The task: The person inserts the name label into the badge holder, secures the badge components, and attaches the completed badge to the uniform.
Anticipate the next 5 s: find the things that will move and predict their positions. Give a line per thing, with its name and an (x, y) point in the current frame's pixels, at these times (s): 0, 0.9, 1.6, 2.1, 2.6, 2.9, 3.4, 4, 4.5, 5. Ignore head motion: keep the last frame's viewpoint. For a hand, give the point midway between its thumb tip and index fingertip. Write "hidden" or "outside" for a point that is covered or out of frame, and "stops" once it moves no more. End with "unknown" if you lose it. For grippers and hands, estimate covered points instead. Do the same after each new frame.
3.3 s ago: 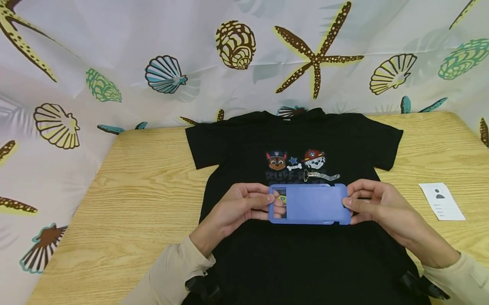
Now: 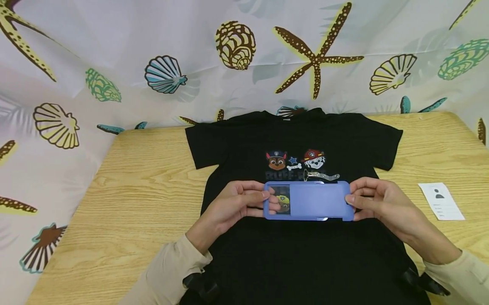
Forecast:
blue badge holder frame with clear window: (296, 201) (295, 201) (294, 200) (291, 201) (290, 201) (290, 202) (288, 202) stops

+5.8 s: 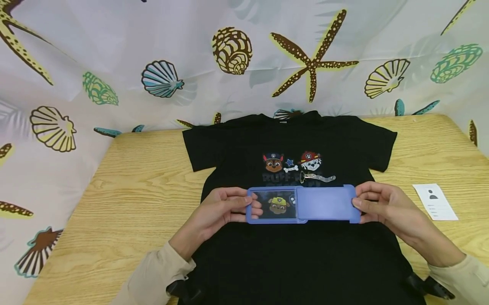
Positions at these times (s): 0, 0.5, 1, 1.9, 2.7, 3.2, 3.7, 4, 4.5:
right hand: (329, 194) (331, 193) (331, 192) (325, 188) (324, 187) (324, 188) (327, 189) (328, 189) (353, 184)

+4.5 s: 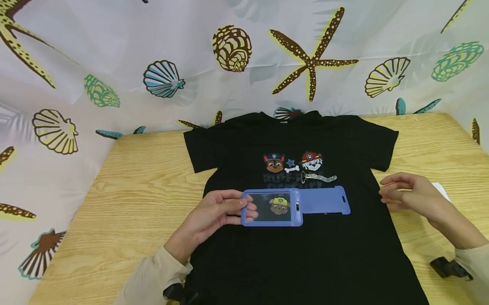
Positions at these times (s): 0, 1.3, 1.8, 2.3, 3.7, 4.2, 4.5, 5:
blue badge holder frame with clear window: (271, 208) (275, 210) (277, 212) hidden (280, 214) (284, 211) (286, 211) (288, 206)
white ID name card: (441, 192) (437, 202) (436, 201) (439, 204) (379, 201) (362, 201) (345, 207) (329, 196)
right hand: (355, 184) (403, 185) (405, 185) (401, 181) (366, 181) (350, 188) (336, 190) (325, 188)

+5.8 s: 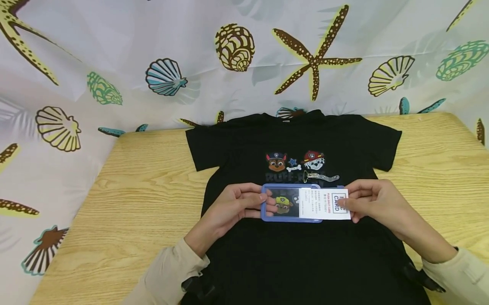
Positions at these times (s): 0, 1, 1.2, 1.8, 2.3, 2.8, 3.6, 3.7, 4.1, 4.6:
blue badge holder frame with clear window: (291, 203) (292, 204) (295, 205) (300, 210) (304, 211) (305, 213) (282, 191) (282, 191) (285, 195) (288, 199)
blue badge holder back cover: (329, 188) (329, 188) (329, 188) (329, 188) (329, 188) (329, 188) (329, 188) (329, 188) (324, 199) (324, 202)
white ID name card: (325, 204) (327, 204) (325, 205) (311, 209) (307, 210) (300, 212) (279, 191) (279, 191) (282, 195) (284, 199)
left hand: (253, 192) (254, 193) (255, 194) (260, 197) (262, 199) (262, 201) (244, 184) (244, 184) (246, 186) (248, 188)
right hand: (318, 195) (321, 194) (319, 195) (311, 203) (298, 198) (291, 199) (319, 195) stops

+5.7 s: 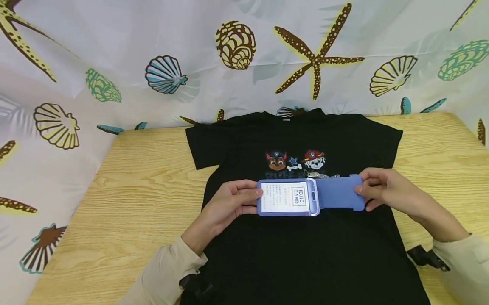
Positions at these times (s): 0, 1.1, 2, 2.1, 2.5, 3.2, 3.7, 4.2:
blue badge holder back cover: (335, 193) (336, 189) (327, 196) (327, 196) (330, 191) (326, 194) (324, 195) (322, 197)

